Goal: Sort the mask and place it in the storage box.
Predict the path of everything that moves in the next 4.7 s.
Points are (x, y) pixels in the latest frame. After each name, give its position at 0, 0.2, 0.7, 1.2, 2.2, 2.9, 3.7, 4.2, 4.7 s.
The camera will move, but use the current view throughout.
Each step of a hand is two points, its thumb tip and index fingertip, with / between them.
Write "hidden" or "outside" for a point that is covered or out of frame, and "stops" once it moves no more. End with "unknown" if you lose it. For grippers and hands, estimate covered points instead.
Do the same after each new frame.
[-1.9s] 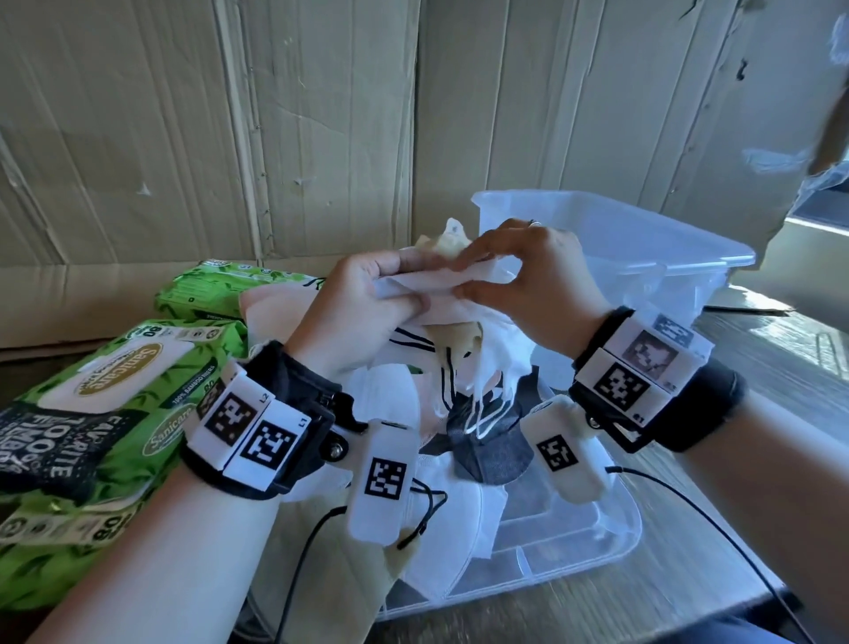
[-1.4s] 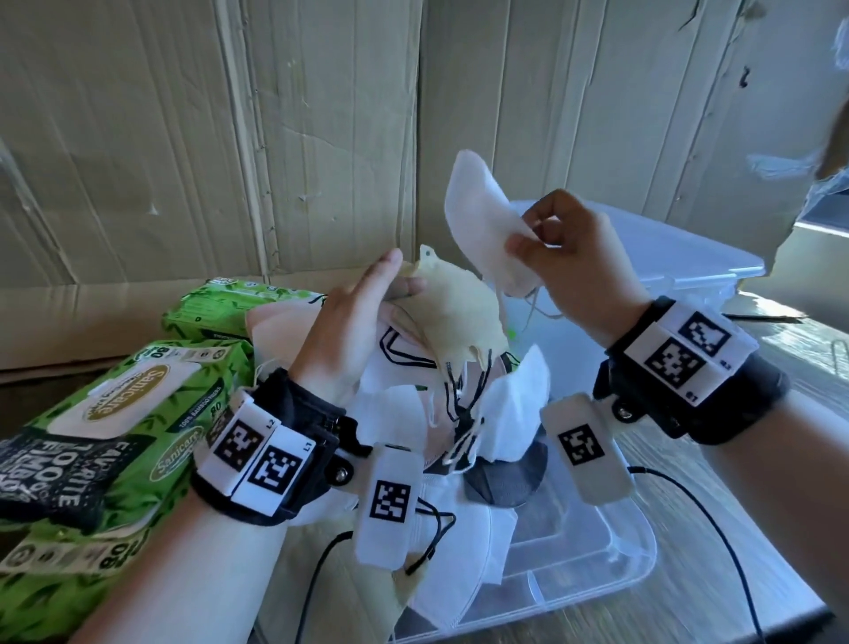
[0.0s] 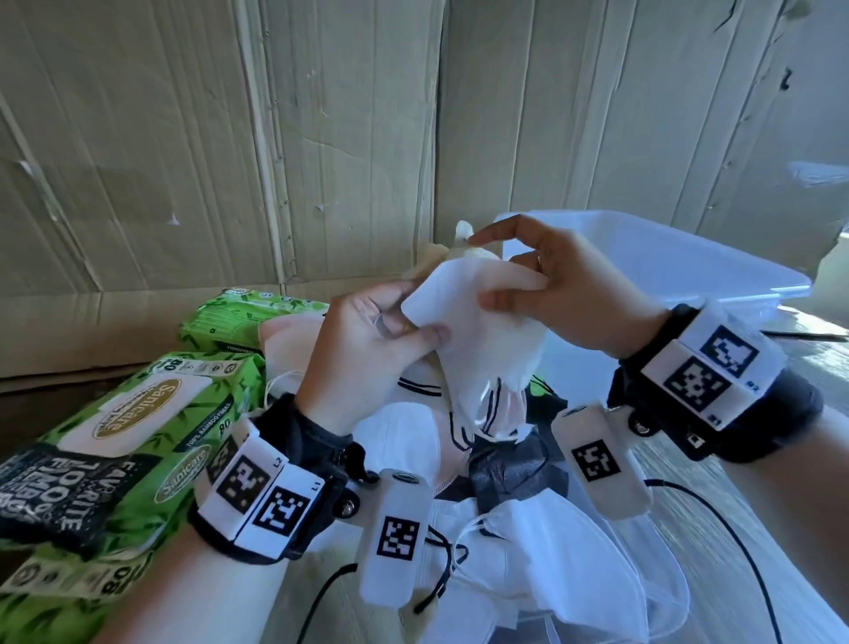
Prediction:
stack of folded face masks: (471, 325) (467, 325) (464, 333) (472, 327) (460, 322) (458, 357) (425, 335) (452, 354) (459, 355)
left hand: (451, 333)/(458, 290) (450, 338)/(451, 257) (442, 338)/(446, 315) (424, 320)/(442, 291) (408, 313)/(432, 308) (426, 311)/(438, 332) (409, 317)/(422, 310) (448, 347)/(456, 327) (447, 350)/(440, 290)
right hand: (478, 300)/(467, 248) (467, 303)/(462, 251) (473, 326)/(468, 312) (502, 299)/(492, 296) (492, 298)/(496, 300) (479, 351)/(466, 346) (562, 247)/(553, 233) (450, 330)/(456, 280) (462, 310)/(461, 297)

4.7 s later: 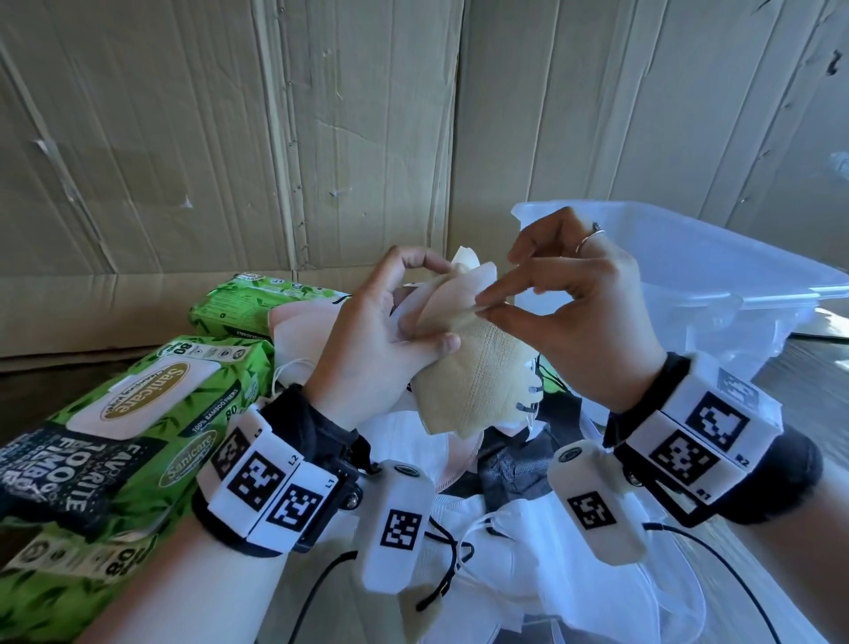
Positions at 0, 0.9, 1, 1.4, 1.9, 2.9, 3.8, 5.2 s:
stack of folded face masks: (471, 348) (477, 355) (477, 353) (486, 355) (488, 370) (490, 367) (492, 376) (501, 342)
left hand: (459, 342)/(453, 280) (473, 340)/(473, 269) (466, 333)/(473, 280) (485, 331)/(479, 319) (472, 341)/(484, 326) (480, 348)/(477, 299) (457, 332)/(475, 330) (472, 359)/(477, 303)
right hand: (476, 301)/(475, 287) (475, 306)/(502, 290) (475, 311)/(498, 298) (483, 332)/(472, 260) (474, 340)/(473, 282) (480, 340)/(492, 334) (511, 345)/(471, 360) (523, 296)/(518, 297)

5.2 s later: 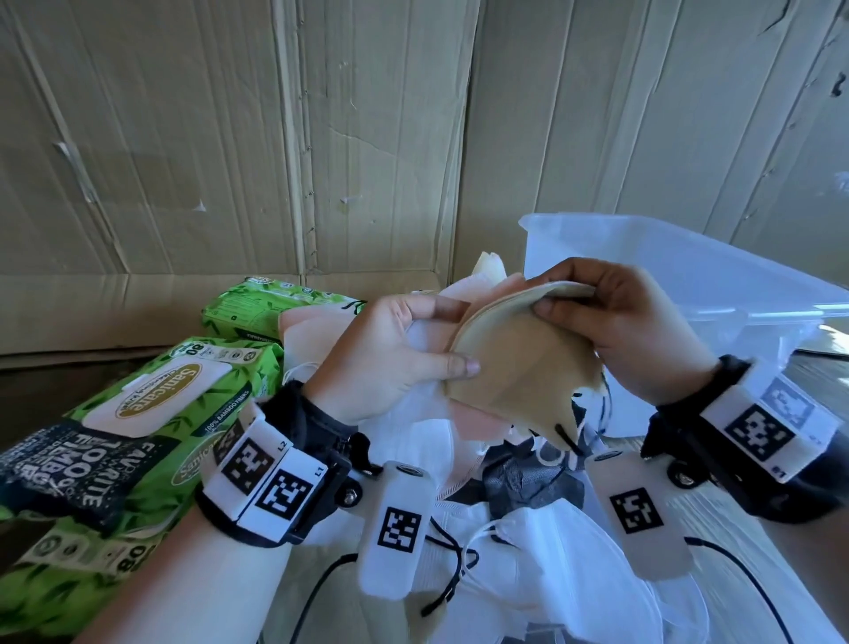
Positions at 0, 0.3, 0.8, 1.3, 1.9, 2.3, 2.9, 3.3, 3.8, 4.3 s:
stack of folded face masks: (511, 352) (511, 344) (506, 364) (498, 356) (437, 322) (456, 331) (482, 357) (473, 350) (481, 356) (473, 342)
left hand: (482, 368)/(488, 313) (481, 373)/(487, 302) (448, 343)/(475, 306) (478, 329)/(494, 319) (437, 312)/(458, 296) (472, 309)/(471, 322) (489, 341)/(487, 328) (475, 342)/(474, 269) (469, 337)/(488, 312) (444, 323)/(423, 312)
right hand: (533, 307)/(529, 308) (549, 287)/(545, 289) (513, 343)/(515, 260) (505, 324)/(520, 314) (589, 246)/(612, 243) (458, 381)/(454, 336) (487, 316)/(505, 289) (465, 328)/(485, 300) (500, 348)/(527, 330) (500, 316)/(484, 308)

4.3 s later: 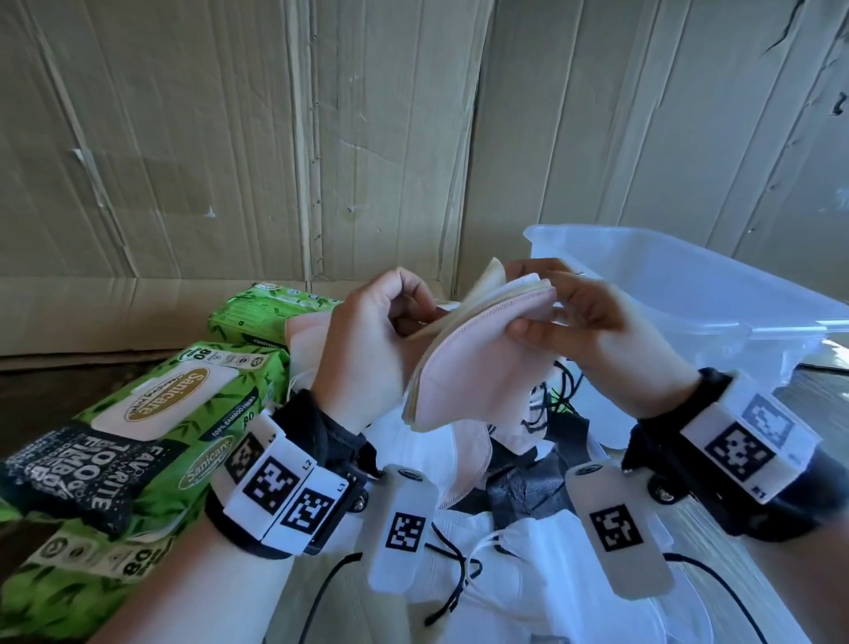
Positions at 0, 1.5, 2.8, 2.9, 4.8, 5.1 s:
stack of folded face masks: (480, 352) (497, 364) (415, 337) (391, 313) (357, 282) (362, 284)
pale pink face masks: hidden hidden (444, 470) (444, 470) (444, 470) (416, 454)
left hand: (451, 332)/(431, 321) (485, 362)/(506, 313) (402, 330)/(438, 313) (371, 316)/(405, 281) (329, 298)/(351, 248) (335, 301)/(358, 252)
right hand: (507, 327)/(492, 319) (493, 337)/(496, 300) (477, 357)/(461, 342) (475, 411)/(457, 401) (446, 405)/(462, 408) (420, 432)/(455, 431)

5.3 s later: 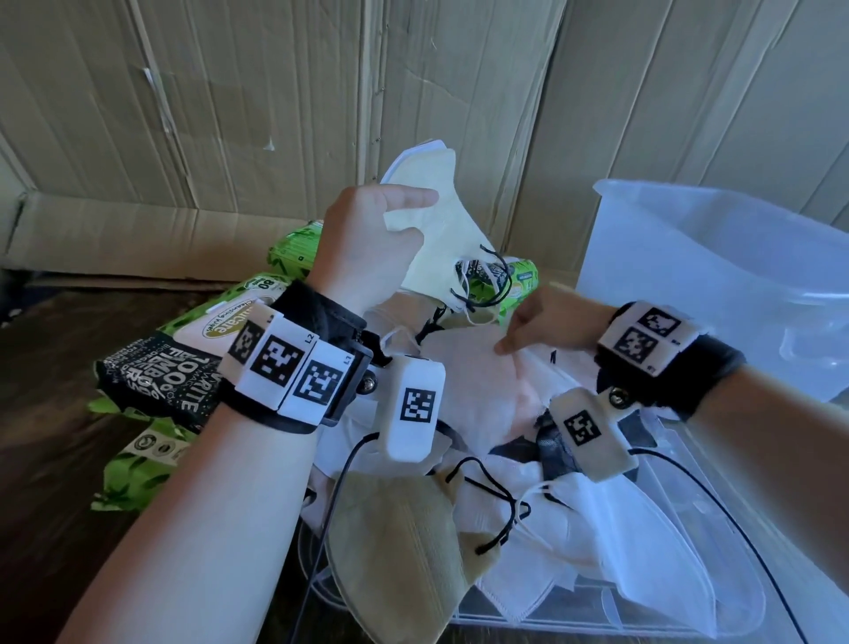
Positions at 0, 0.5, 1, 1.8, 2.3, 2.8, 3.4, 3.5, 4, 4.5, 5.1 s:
stack of folded face masks: (431, 228) (473, 260) (495, 277) (491, 265) (527, 306) (535, 301) (499, 292) (493, 281) (522, 305) (534, 312) (541, 290)
pale pink face masks: (478, 378) (590, 256) (567, 270) (570, 247) (569, 308) (567, 305) (619, 214) (627, 211) (537, 305) (551, 312) (555, 286)
left hand: (403, 233)/(433, 191) (523, 226)/(509, 238) (494, 271)/(509, 199) (510, 239)/(506, 240) (532, 304)/(547, 272) (535, 302)/(537, 229) (525, 198)/(529, 244) (494, 174)/(524, 231) (509, 280)/(545, 261) (507, 280)/(543, 214) (503, 275)/(548, 184)
right hand: (490, 352)/(519, 351) (571, 204)/(598, 222) (585, 247)/(602, 210) (588, 243)/(577, 228) (554, 285)/(559, 219) (542, 259)/(563, 206) (624, 199)/(651, 201) (608, 201)/(633, 200) (540, 257)/(552, 219) (538, 267)/(561, 253) (546, 273)/(568, 187)

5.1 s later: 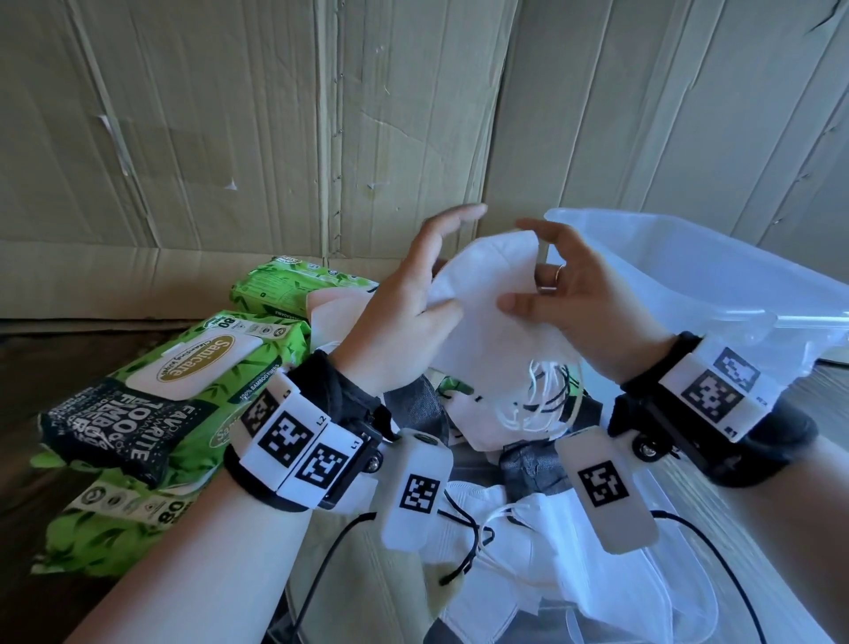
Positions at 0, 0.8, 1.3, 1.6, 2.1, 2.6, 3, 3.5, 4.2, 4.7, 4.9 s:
stack of folded face masks: (488, 319) (322, 276) (298, 268) (298, 265) (439, 328) (461, 323) (473, 322) (466, 331) (468, 352) (472, 334) (464, 317)
pink face mask with black loops: hidden hidden hidden (386, 281) (531, 217) (470, 330) (490, 333) (504, 311) (547, 393) (559, 378) (569, 372)
left hand: (453, 307)/(484, 223) (274, 262)/(330, 246) (237, 255)/(293, 231) (240, 245)/(293, 225) (450, 223)/(471, 280) (470, 320)/(474, 319) (473, 334)/(478, 244) (469, 272)/(477, 269) (473, 339)/(471, 298) (441, 290)/(478, 287) (442, 232)/(472, 255)
right hand: (493, 303)/(508, 223) (393, 296)/(384, 275) (354, 328)/(359, 316) (395, 297)/(410, 299) (497, 261)/(515, 249) (470, 324)/(451, 252) (484, 321)/(506, 311) (542, 271)/(542, 274) (483, 341)/(475, 298) (506, 312)/(528, 305) (530, 274)/(567, 283)

